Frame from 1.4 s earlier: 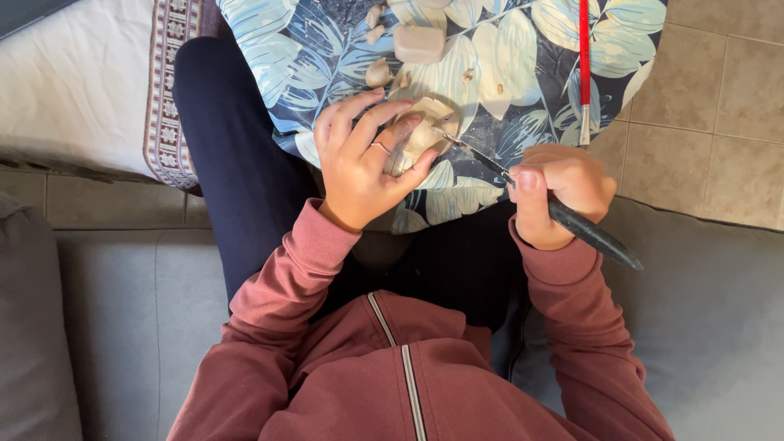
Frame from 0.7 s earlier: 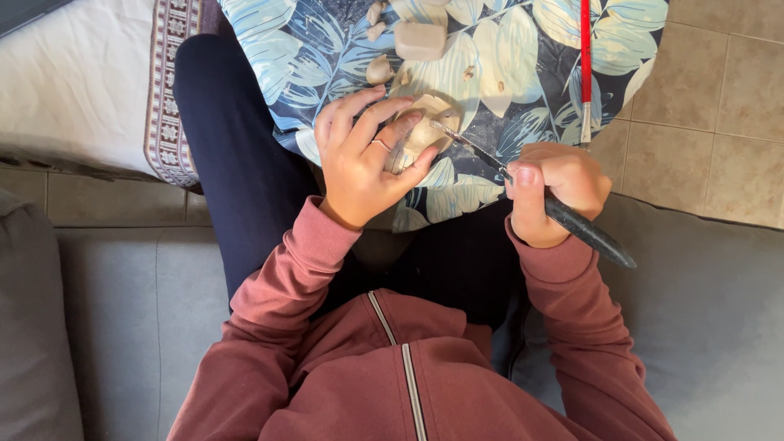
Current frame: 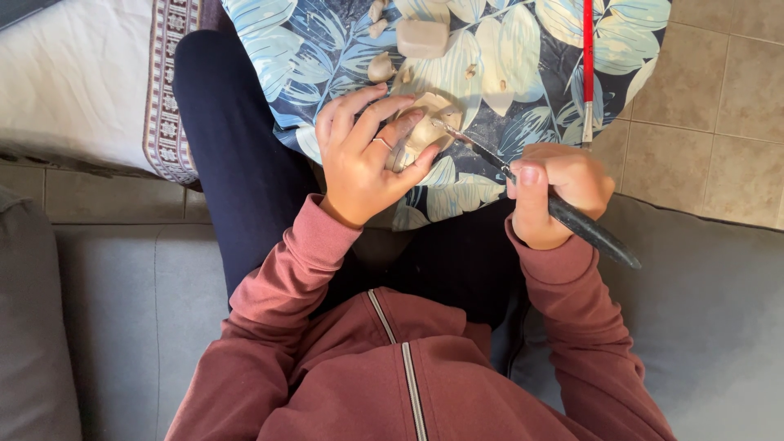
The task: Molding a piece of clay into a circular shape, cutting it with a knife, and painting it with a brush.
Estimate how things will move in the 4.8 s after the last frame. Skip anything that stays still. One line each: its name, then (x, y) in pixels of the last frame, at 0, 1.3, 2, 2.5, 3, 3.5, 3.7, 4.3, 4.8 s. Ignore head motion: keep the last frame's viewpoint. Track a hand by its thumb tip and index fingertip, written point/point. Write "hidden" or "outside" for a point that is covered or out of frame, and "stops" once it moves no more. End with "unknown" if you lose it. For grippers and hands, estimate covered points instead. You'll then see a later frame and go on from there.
black-handled knife: (539, 196) (541, 197) (547, 200) (609, 104) (568, 88) (565, 76) stops
left hand: (436, 141)/(417, 112) (439, 142)/(424, 118) (438, 141)/(424, 117) (428, 143)/(433, 119) (418, 153)/(427, 137) stops
right hand: (529, 161)/(522, 170) (535, 168)/(516, 172) (542, 170)/(523, 174) (605, 82)/(600, 69) (607, 51)/(569, 98) (594, 30)/(565, 87) (598, 29)/(564, 85) (593, 27)/(561, 84) (604, 25)/(571, 77)

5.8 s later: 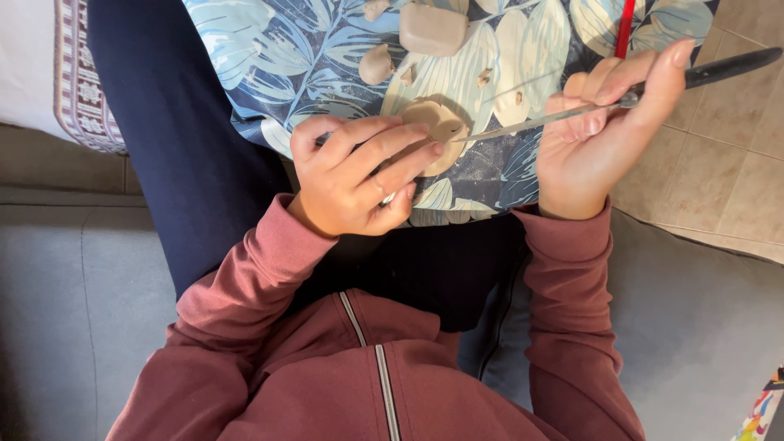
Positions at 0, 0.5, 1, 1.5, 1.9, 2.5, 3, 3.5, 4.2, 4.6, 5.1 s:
black-handled knife: (619, 99) (626, 97) (629, 95) (632, 94) (635, 91) (637, 91) (632, 90) (629, 87) (617, 74) (610, 57) (623, 56)
left hand: (417, 174)/(441, 143) (425, 171)/(441, 131) (419, 165)/(440, 122) (423, 172)/(434, 120) (435, 176)/(446, 120) (415, 162)/(437, 118) (415, 166)/(442, 125) (418, 180)/(438, 131) (441, 202)/(459, 123) (416, 204)/(425, 112) (459, 163)/(451, 105)
right hand: (693, 64)/(622, 106) (707, 58)/(631, 108) (702, 55)/(631, 105) (712, 54)/(635, 102) (716, 49)/(640, 100) (717, 48)/(645, 95) (713, 50)/(641, 98) (704, 51)/(638, 97) (700, 47)/(648, 49) (703, 61)/(649, 42) (711, 60)/(658, 18)

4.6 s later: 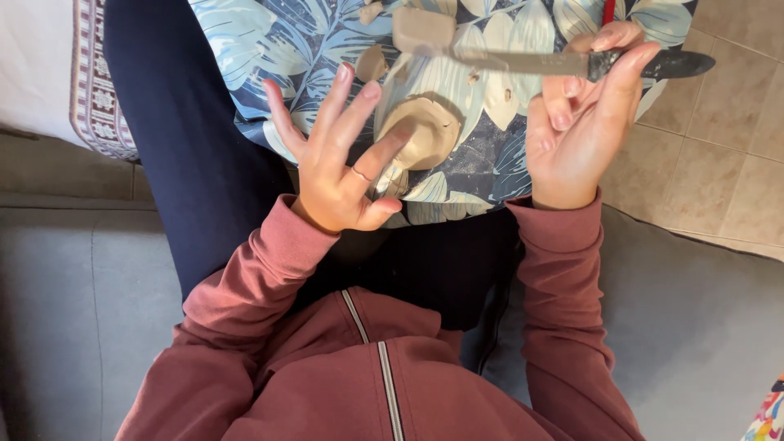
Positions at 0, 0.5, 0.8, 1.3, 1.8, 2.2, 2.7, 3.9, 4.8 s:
black-handled knife: (578, 64) (590, 61) (604, 79) (611, 155) (609, 113) (608, 109) (653, 125) (633, 119) (505, 41)
left hand: (407, 204)/(413, 121) (447, 166)/(437, 113) (441, 173)/(439, 112) (413, 172)/(431, 128) (416, 173)/(430, 130) (418, 165)/(429, 123) (413, 169)/(431, 125) (410, 159)/(420, 112) (401, 165)/(413, 113)
right hand: (659, 63)/(612, 49) (665, 61)/(616, 27) (663, 71)/(643, 36) (635, 134)/(624, 75) (681, 108)/(673, 51) (676, 107)/(665, 52) (713, 117)/(696, 76) (672, 131)/(640, 98) (603, 61)/outside

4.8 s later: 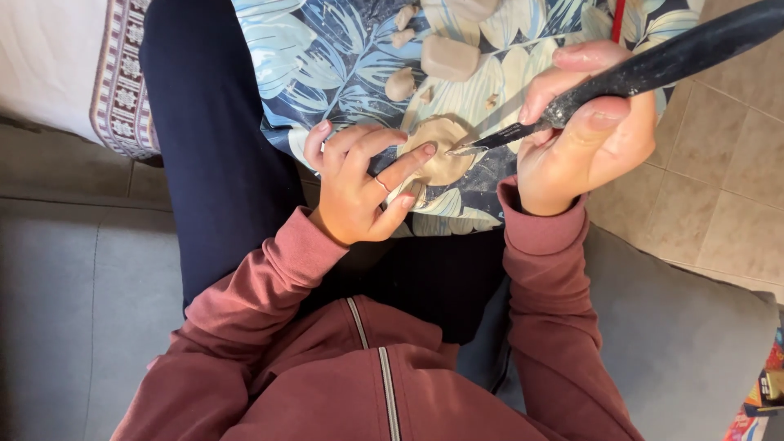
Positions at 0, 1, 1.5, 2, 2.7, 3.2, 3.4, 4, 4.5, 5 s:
black-handled knife: (576, 103) (574, 134) (582, 102) stops
red paintbrush: (617, 27) (617, 27) (625, 106) outside (639, 124) (622, 131) (611, 137) (623, 132) (602, 144) (584, 152)
round clay disc: (437, 149) (453, 154) (454, 153) (448, 152) (446, 160) (445, 157) (444, 155) (444, 158) (446, 165) (448, 172)
left hand: (418, 190)/(432, 143) (422, 202)/(449, 147) (425, 187)/(447, 146) (422, 186)/(446, 145) (393, 219)/(422, 129) (414, 199)/(435, 135) (422, 187)/(442, 141) (431, 189)/(439, 142) (625, 185)/(638, 165) (597, 181)/(631, 144)
right hand: (619, 117)/(572, 56) (564, 146)/(552, 136) (637, 115)/(605, 97) (776, 154)/outside (562, 133)/(584, 110) (542, 135)/(564, 127) (532, 141)/(545, 128) (542, 135)/(554, 123) (513, 157)/(525, 167) (510, 154)/(517, 155)

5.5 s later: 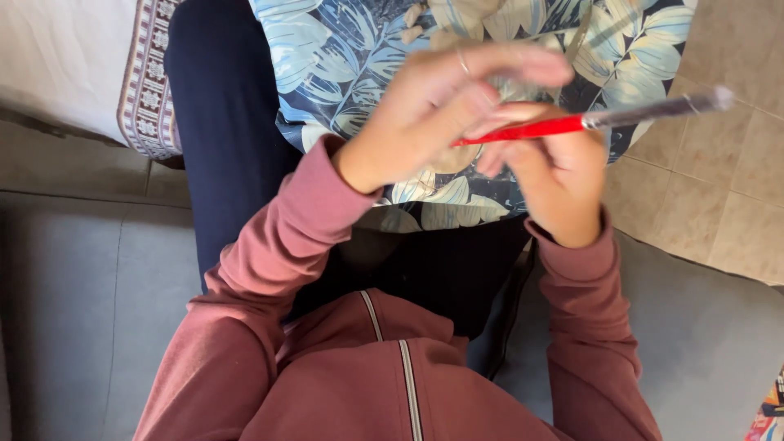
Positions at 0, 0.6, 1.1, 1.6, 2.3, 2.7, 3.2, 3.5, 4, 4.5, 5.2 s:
red paintbrush: (582, 121) (591, 206) (609, 150) (611, 118) (579, 137) (580, 137) (580, 143) (587, 147) (555, 164) (557, 167) (574, 158)
round clay disc: (451, 147) (451, 142) (471, 114) (484, 43) (462, 56) (460, 58) (439, 57) (443, 56) (441, 58) (425, 54) (418, 56)
left hand: (495, 93)/(545, 56) (446, 34)/(481, 43) (495, 53)/(505, 32) (464, 120)/(460, 41) (452, 130)/(444, 47) (447, 126)/(447, 49) (434, 93)/(429, 45) (440, 91)/(436, 37) (437, 87)/(428, 28) (419, 84)/(405, 31) (408, 72)/(391, 15)
right hand: (510, 139)/(497, 112) (589, 219)/(591, 200) (639, 174)/(633, 143) (633, 135)/(635, 127) (593, 145)/(609, 139) (594, 146)/(607, 142) (591, 148)/(608, 144) (602, 146)/(612, 142) (573, 164)/(589, 188) (571, 176)/(592, 180) (593, 177)/(617, 180)

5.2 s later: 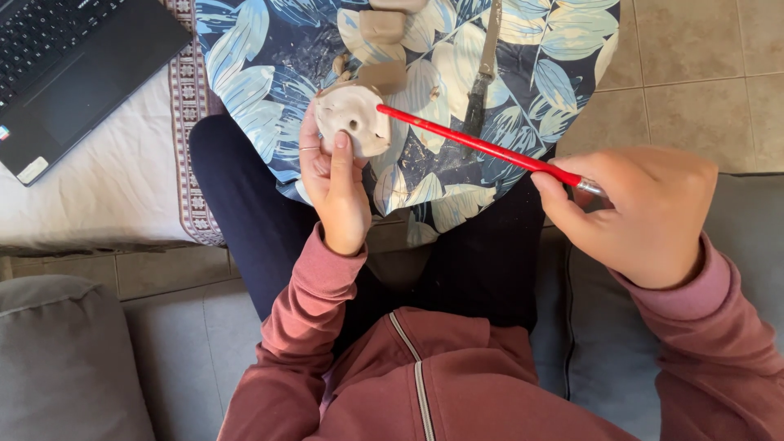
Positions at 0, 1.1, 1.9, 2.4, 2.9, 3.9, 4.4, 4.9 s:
red paintbrush: (514, 158) (520, 124) (722, 92) (678, 118) (640, 140) (552, 167) (555, 162) (561, 159)
round clay disc: (353, 120) (347, 116) (364, 116) (365, 120) (374, 113) (403, 138) stops
left hand: (345, 138)/(322, 99) (343, 135)/(323, 111) (348, 140)/(334, 99) (346, 146)/(333, 107) (348, 150)/(344, 95) (397, 164)/(385, 111) stops
right hand: (546, 168)/(565, 166) (581, 159)/(590, 152) (755, 77)/(733, 101) (782, 98)/(760, 116) (605, 122)/(586, 89) (490, 165)/(492, 155) (492, 158)/(496, 150) (500, 153)/(502, 145)

